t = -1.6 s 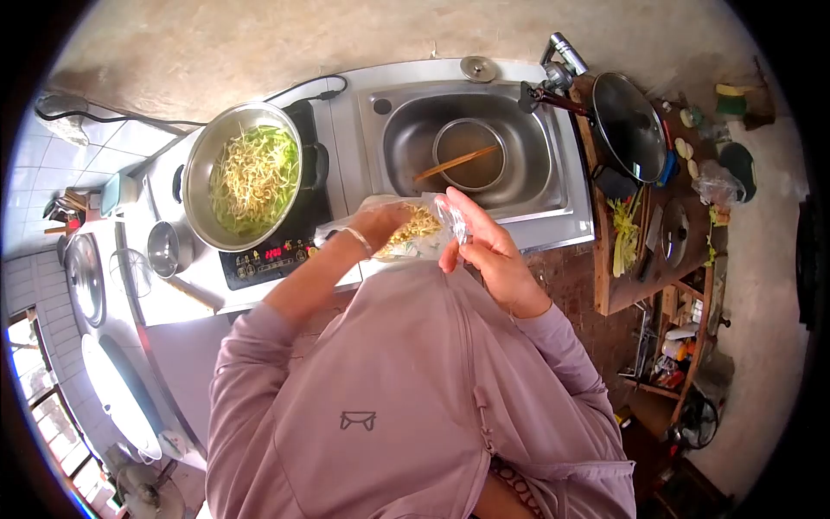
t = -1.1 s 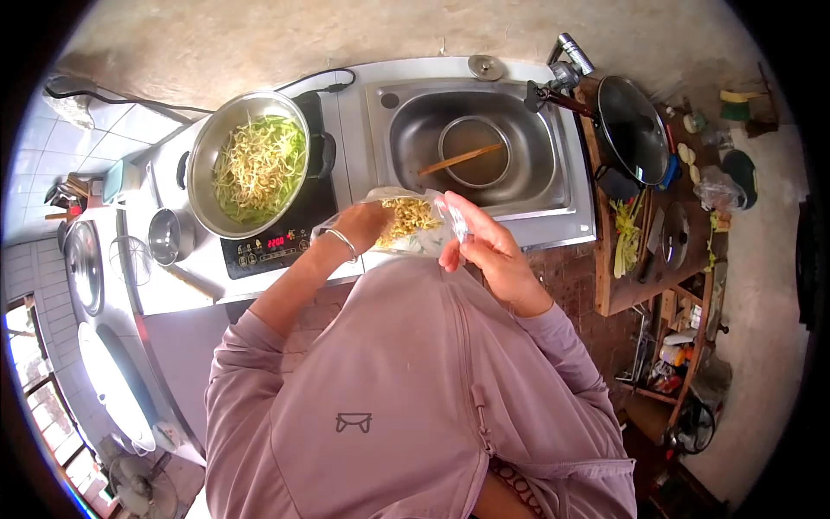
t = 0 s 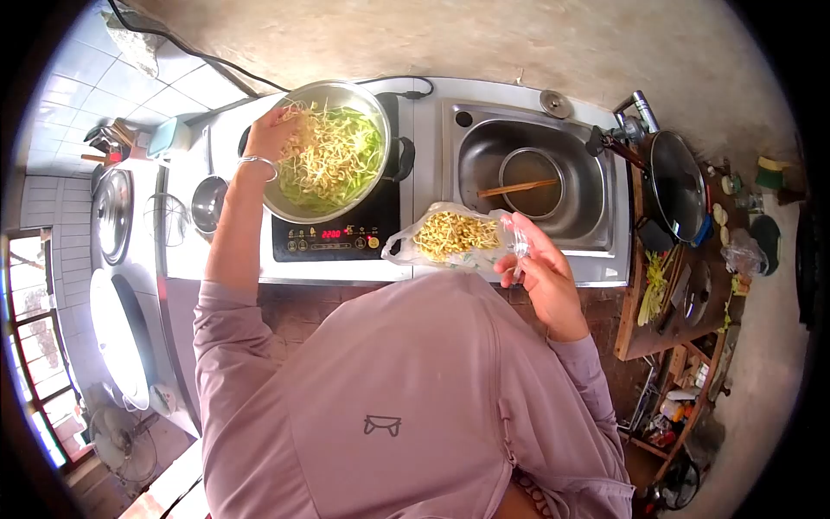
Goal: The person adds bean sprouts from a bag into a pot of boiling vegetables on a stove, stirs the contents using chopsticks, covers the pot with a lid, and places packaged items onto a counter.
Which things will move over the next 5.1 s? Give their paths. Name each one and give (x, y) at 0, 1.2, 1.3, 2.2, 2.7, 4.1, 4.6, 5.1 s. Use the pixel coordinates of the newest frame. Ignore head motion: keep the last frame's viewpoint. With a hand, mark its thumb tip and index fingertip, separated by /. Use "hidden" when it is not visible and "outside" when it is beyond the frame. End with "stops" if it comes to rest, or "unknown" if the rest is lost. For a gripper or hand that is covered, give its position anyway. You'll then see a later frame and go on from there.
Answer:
clear plastic bag of bean sprouts: (454, 237) (500, 251) (498, 253) (493, 248) (486, 272) (686, 394) (666, 359) (581, 345)
left hand: (295, 118)/(299, 111) (462, 231)/(465, 224) (455, 232)/(459, 226) (435, 252)/(450, 239) (424, 265)/(427, 256) (685, 387)/(688, 361) (627, 334)/(636, 327) (503, 337)/(522, 315)
right hand: (525, 257)/(516, 217) (549, 275)/(543, 235) (546, 275)/(538, 235) (557, 262)/(539, 230) (551, 301)/(539, 267) (691, 393)/(689, 377) (711, 369)/(707, 329) (661, 352)/(656, 339)

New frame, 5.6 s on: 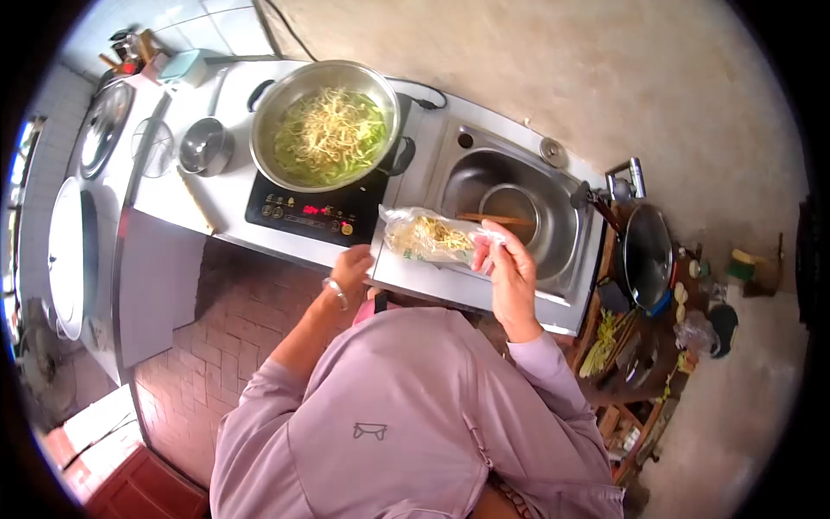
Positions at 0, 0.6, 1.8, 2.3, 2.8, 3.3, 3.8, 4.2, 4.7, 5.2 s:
clear plastic bag of bean sprouts: (432, 237) (458, 233) (470, 237) (465, 243) (451, 248) (452, 252) (451, 239) (429, 216) (429, 206) (435, 215)
handful of bean sprouts: hidden hidden hidden hidden hidden hidden (430, 238) (397, 179) (318, 107) (351, 120)
left hand: (371, 259)/(373, 253) (452, 258)/(455, 250) (437, 249)/(432, 237) (451, 246)/(454, 238) (422, 238)/(428, 234) (428, 249)/(431, 239) (431, 243)/(434, 239) (419, 174)/(424, 174) (314, 100)/(321, 100) (344, 115)/(353, 112)
right hand: (497, 243)/(485, 224) (504, 277)/(514, 230) (509, 273)/(508, 231) (503, 269)/(502, 229) (499, 274)/(498, 231) (498, 277)/(496, 234) (496, 253)/(497, 209) (491, 206)/(486, 172) (498, 209)/(494, 175) (498, 227)/(493, 191)

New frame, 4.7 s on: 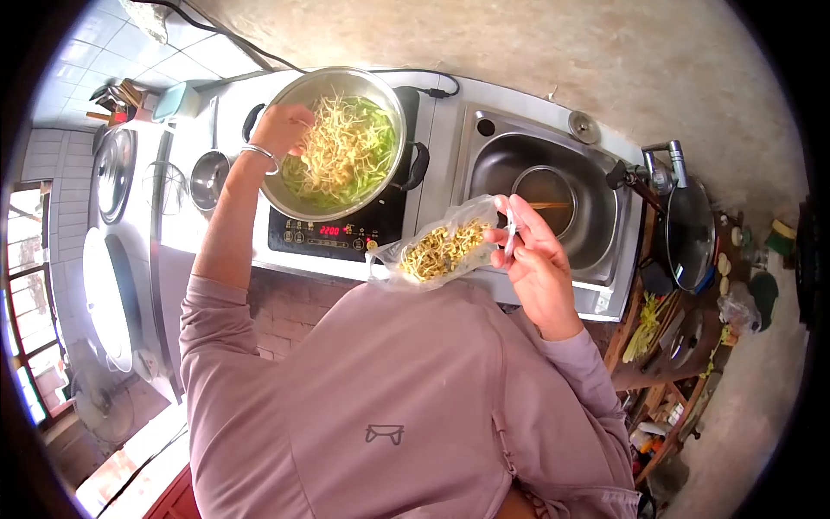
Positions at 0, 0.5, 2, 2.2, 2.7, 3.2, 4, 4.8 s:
clear plastic bag of bean sprouts: (444, 247) (442, 251) (447, 251) (457, 251) (451, 252) (436, 258) (649, 305) (743, 278)
handful of bean sprouts: (311, 132) (344, 152) hidden hidden hidden hidden hidden hidden
handful of bean sprouts: hidden hidden hidden hidden (444, 268) (298, 147) hidden hidden
left hand: (304, 127)/(314, 123) (334, 150)/(345, 141) (446, 248)/(450, 239) (450, 248)/(450, 239) (447, 256)/(451, 255) (292, 144)/(298, 130) (477, 212)/(481, 197) (568, 337)/(562, 325)
right hand: (521, 243)/(516, 198) (523, 266)/(516, 217) (528, 289)/(517, 245) (533, 286)/(524, 243) (530, 280)/(523, 236) (526, 291)/(519, 241) (746, 417)/(758, 386) (788, 303)/(791, 296)

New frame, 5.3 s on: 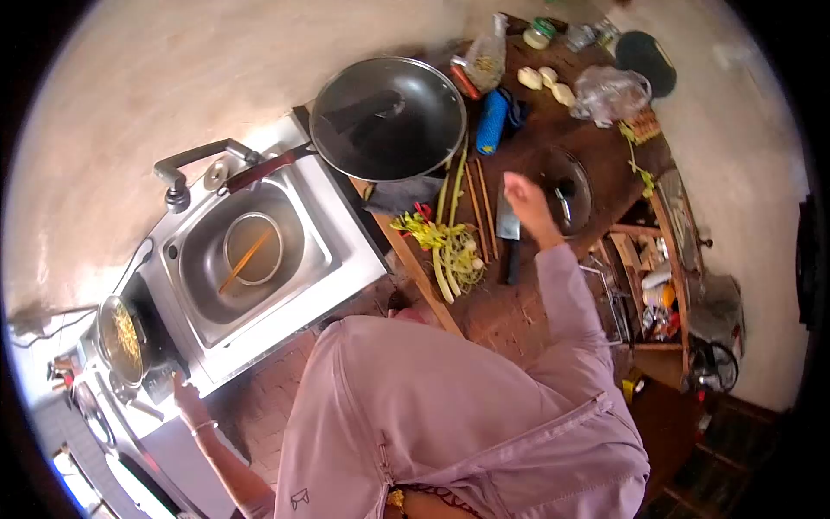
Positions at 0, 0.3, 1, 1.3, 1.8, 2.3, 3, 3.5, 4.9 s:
pair of long wooden chopsticks: (481, 209) (481, 209) (479, 209) (527, 195) (199, 336) (116, 391) (120, 368) (117, 382) (101, 334)
left hand: (191, 386)/(183, 370) (256, 380)/(252, 368) (276, 397)/(274, 395) (280, 373)/(273, 360) (183, 385)/(180, 374) (111, 394)/(111, 389) (114, 371)/(114, 369) (109, 385)/(111, 382) (93, 331)/(96, 327)
right hand: (505, 191)/(505, 176) (502, 267)/(504, 262) (472, 213)/(481, 205) (528, 184)/(529, 196) (197, 347)/(193, 347) (133, 335)/(136, 322) (144, 328)/(143, 308) stops

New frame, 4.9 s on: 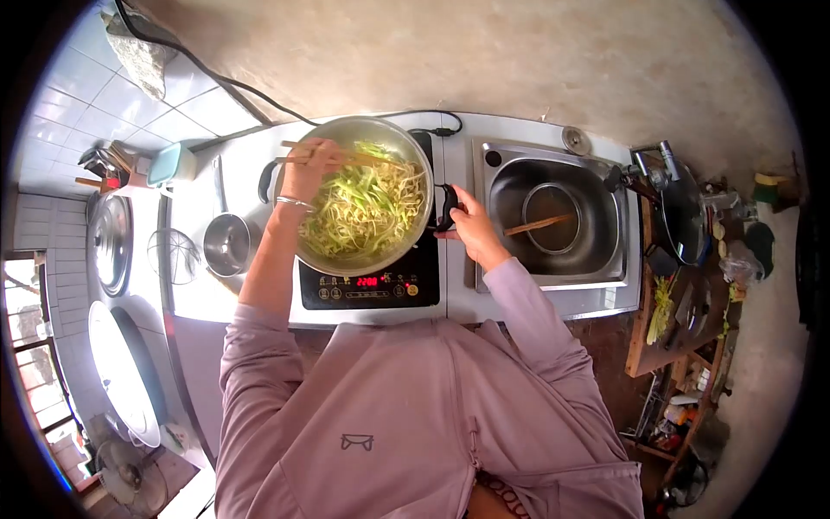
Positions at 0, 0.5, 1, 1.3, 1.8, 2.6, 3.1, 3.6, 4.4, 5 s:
pair of long wooden chopsticks: (324, 160) (255, 239) (304, 227) (311, 216) (284, 230) (278, 210) (306, 170) (328, 214) (365, 202) (317, 199)
left hand: (330, 145)/(335, 145) (269, 239)/(275, 232) (320, 224)/(322, 220) (320, 209)/(322, 205) (277, 216)/(283, 218) (265, 203)/(271, 198) (301, 161)/(308, 159) (333, 211)/(338, 209) (374, 192)/(377, 186) (318, 201)/(322, 194)
right hand: (451, 211)/(451, 188) (446, 215)/(443, 191) (445, 213)/(443, 188) (445, 213)/(443, 189) (445, 212)/(440, 187) stops

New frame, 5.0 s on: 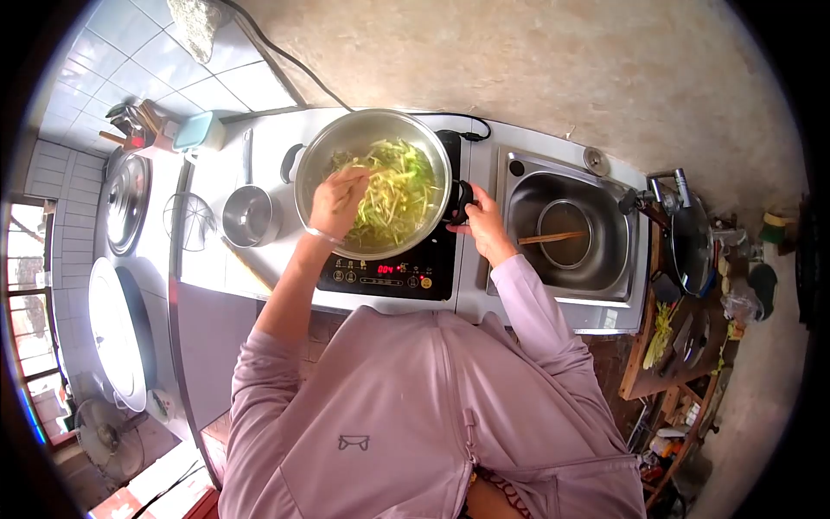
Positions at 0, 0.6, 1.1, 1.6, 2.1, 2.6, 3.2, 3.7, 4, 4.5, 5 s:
pair of long wooden chopsticks: (350, 179) (297, 208) (359, 197) (368, 192) (322, 226) (271, 268) (393, 251) (545, 361) (567, 362) (648, 364) (619, 370)
left hand: (351, 181)/(355, 175) (304, 198)/(308, 198) (354, 191)/(359, 188) (373, 192)/(377, 184) (329, 222)/(333, 217) (233, 278)/(246, 269) (363, 250)/(369, 244) (551, 359)/(551, 352) (569, 359)/(570, 357) (651, 364)/(646, 362) (621, 372)/(617, 363)
right hand: (466, 207)/(463, 184) (464, 206)/(465, 184) (465, 206)/(462, 184) (464, 206)/(465, 183) (465, 209)/(463, 188) (483, 283)/(480, 273) (568, 345)/(567, 337) (603, 335)/(597, 328) (630, 375)/(627, 368) (681, 389)/(680, 385) (703, 355)/(710, 352)

